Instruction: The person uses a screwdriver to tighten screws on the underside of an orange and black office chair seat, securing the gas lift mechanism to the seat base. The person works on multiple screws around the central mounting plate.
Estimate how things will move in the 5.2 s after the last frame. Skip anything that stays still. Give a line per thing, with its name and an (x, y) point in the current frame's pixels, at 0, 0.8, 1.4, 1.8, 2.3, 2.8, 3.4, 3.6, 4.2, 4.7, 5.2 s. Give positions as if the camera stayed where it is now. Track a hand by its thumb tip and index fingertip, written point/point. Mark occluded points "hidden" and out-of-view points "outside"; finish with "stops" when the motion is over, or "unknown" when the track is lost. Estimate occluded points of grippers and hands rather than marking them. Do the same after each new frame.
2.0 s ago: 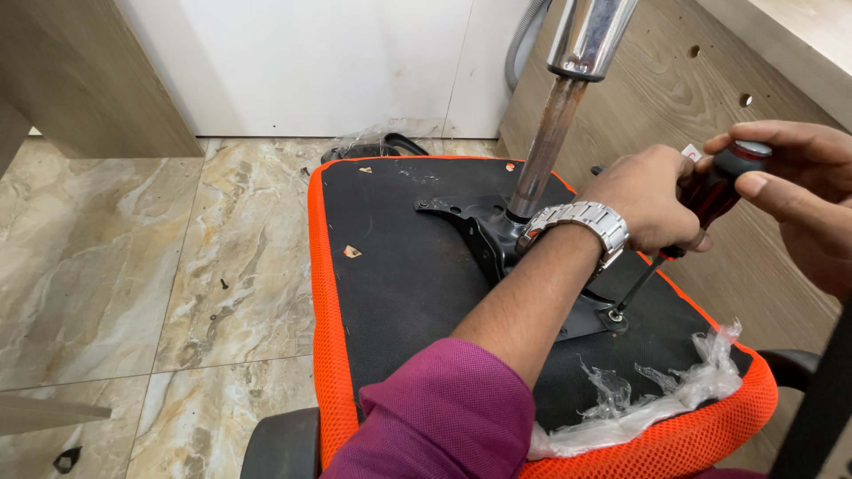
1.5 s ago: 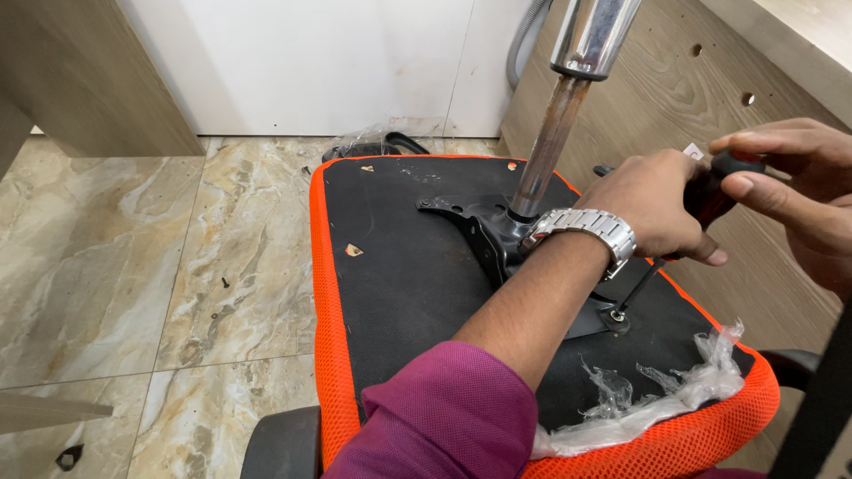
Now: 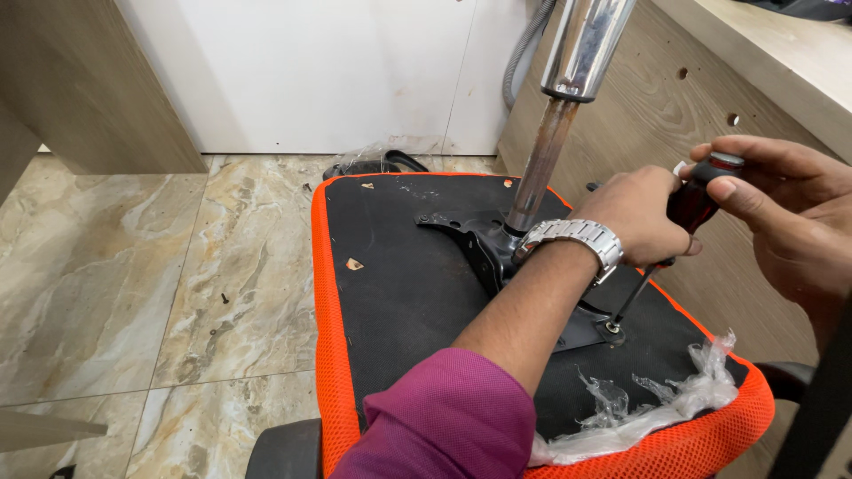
left hand: (703, 255)/(679, 215) (696, 251)/(670, 209) (695, 243)/(678, 208) (712, 257)/(675, 218) (704, 252)/(680, 211) (705, 252)/(693, 209) (709, 251)/(691, 216) (713, 257)/(678, 222) (709, 248)/(693, 201) (705, 240)/(691, 194) (721, 252)/(700, 207)
right hand: (722, 189)/(720, 153) (718, 196)/(724, 151) (723, 200)/(732, 149) (716, 198)/(731, 161) (729, 196)/(744, 158) (745, 185)/(732, 151) (729, 188)/(736, 153) (741, 188)/(741, 154) (740, 189)/(742, 146) (726, 189)/(737, 147) (723, 192)/(735, 150)

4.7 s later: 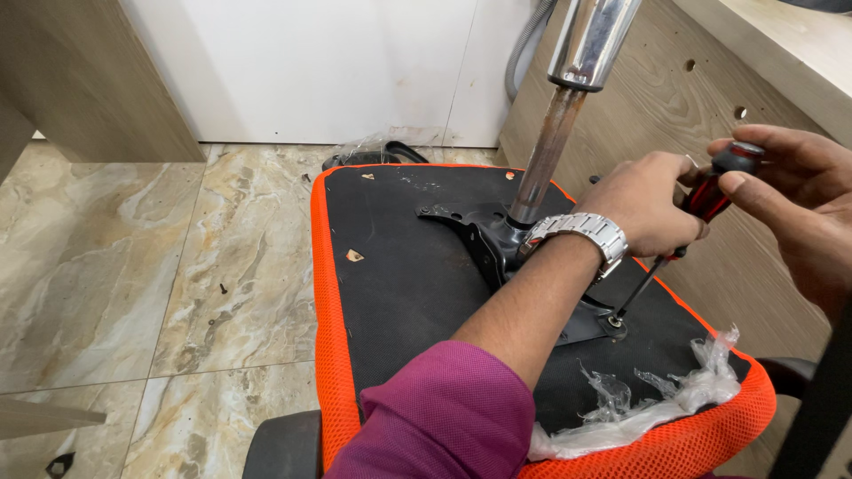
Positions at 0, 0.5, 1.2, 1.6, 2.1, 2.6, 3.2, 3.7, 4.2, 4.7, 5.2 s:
left hand: (709, 235)/(696, 187) (726, 247)/(705, 201) (693, 245)/(686, 194) (706, 263)/(680, 203) (710, 245)/(683, 188) (720, 259)/(682, 206) (718, 272)/(681, 210) (709, 262)/(680, 228) (715, 247)/(692, 183) (721, 250)/(677, 203) (718, 243)/(682, 213)
right hand: (732, 183)/(744, 140) (729, 186)/(742, 143) (756, 184)/(766, 139) (728, 198)/(761, 155) (747, 199)/(746, 144) (734, 195)/(764, 133) (725, 200)/(762, 161) (738, 194)/(766, 151) (736, 193)/(751, 141) (734, 190)/(746, 139) (734, 175)/(741, 153)

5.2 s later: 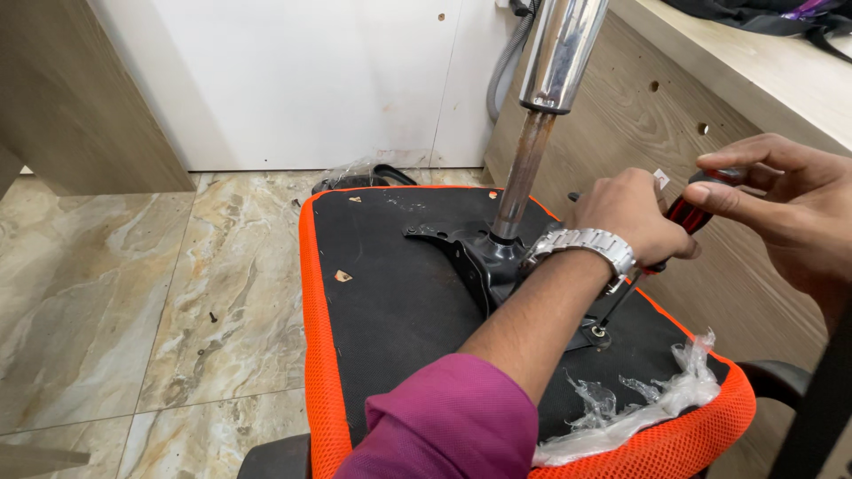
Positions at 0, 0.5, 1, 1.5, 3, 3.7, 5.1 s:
red and black screwdriver: (676, 229) (684, 213) (684, 218) (685, 217) (652, 234) (662, 237) (666, 231)
left hand: (692, 257)/(658, 228) (702, 234)/(679, 208) (697, 249)/(667, 217) (684, 238)/(667, 204) (678, 253)/(657, 222) (684, 266)/(666, 226) (684, 256)/(666, 220)
right hand: (703, 193)/(708, 172) (698, 200)/(702, 164) (714, 204)/(715, 167) (705, 205)/(703, 159) (662, 213)/(670, 158) (682, 218)/(683, 168) (681, 209)/(691, 158)

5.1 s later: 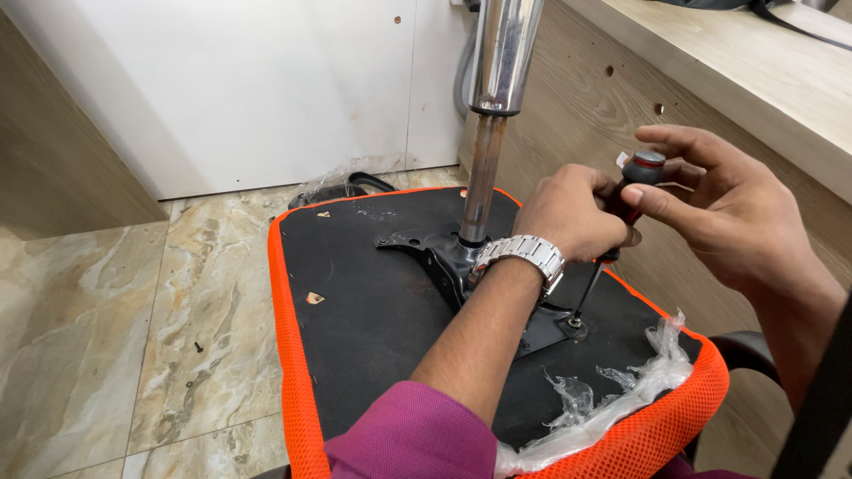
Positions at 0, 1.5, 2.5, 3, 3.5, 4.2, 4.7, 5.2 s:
left hand: (641, 243)/(623, 207) (636, 239)/(623, 215) (647, 247)/(615, 232) (642, 241)/(606, 221) (631, 237)/(622, 212) (639, 245)/(609, 212) (644, 248)/(606, 210) (639, 246)/(608, 200)
right hand: (632, 197)/(638, 144) (635, 199)/(635, 147) (635, 182)/(643, 148) (638, 190)/(642, 148) (639, 187)/(645, 141) (637, 194)/(637, 149) (640, 192)/(640, 147) (649, 200)/(634, 140)

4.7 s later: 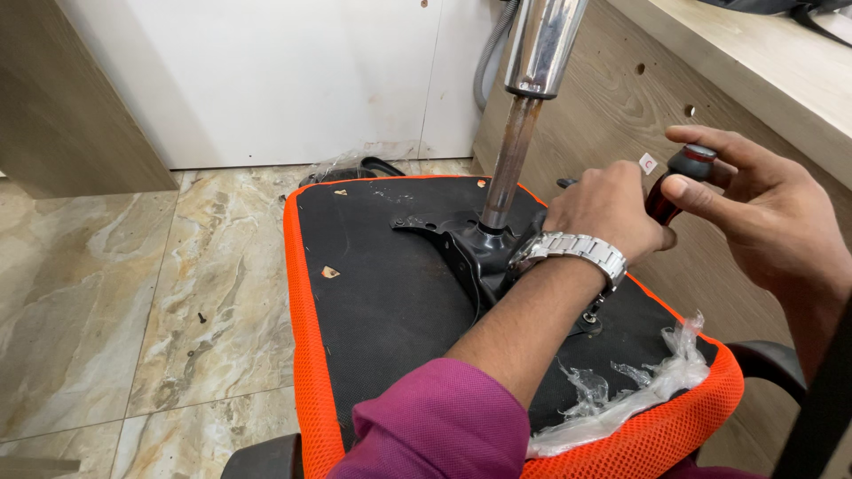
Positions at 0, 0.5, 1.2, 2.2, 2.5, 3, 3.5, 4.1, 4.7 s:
left hand: (672, 246)/(634, 206) (667, 243)/(636, 196) (668, 243)/(647, 211) (669, 240)/(651, 206) (673, 230)/(651, 194) (677, 243)/(639, 207) (674, 237)/(641, 200) (685, 237)/(641, 219) (671, 245)/(638, 212)
right hand: (672, 189)/(674, 144) (682, 197)/(671, 135) (690, 189)/(675, 140) (676, 180)/(673, 142) (679, 185)/(677, 134) (669, 188)/(672, 143) (668, 187)/(668, 144) (665, 190)/(673, 142) (690, 193)/(686, 143)

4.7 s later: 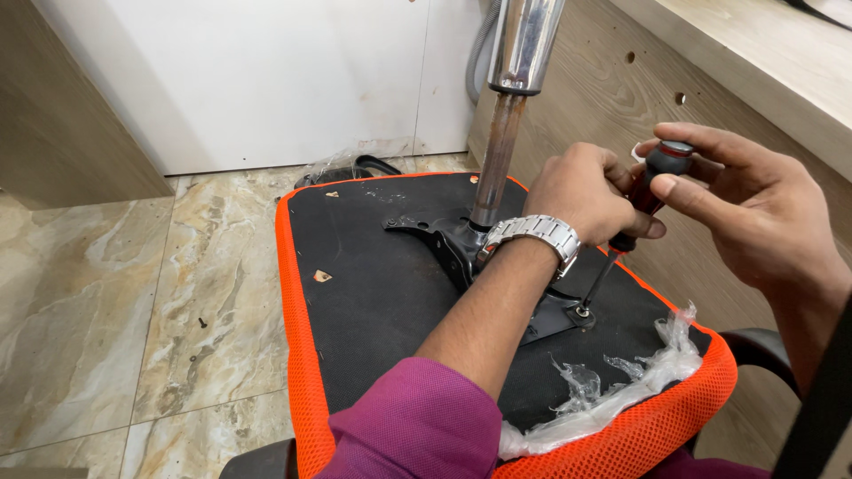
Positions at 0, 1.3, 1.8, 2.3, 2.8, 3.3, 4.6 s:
right hand: (669, 185)/(664, 136) (676, 179)/(663, 127) (652, 182)/(662, 137) (656, 177)/(664, 140) (658, 182)/(656, 135) (637, 185)/(649, 126) (655, 179)/(659, 125)

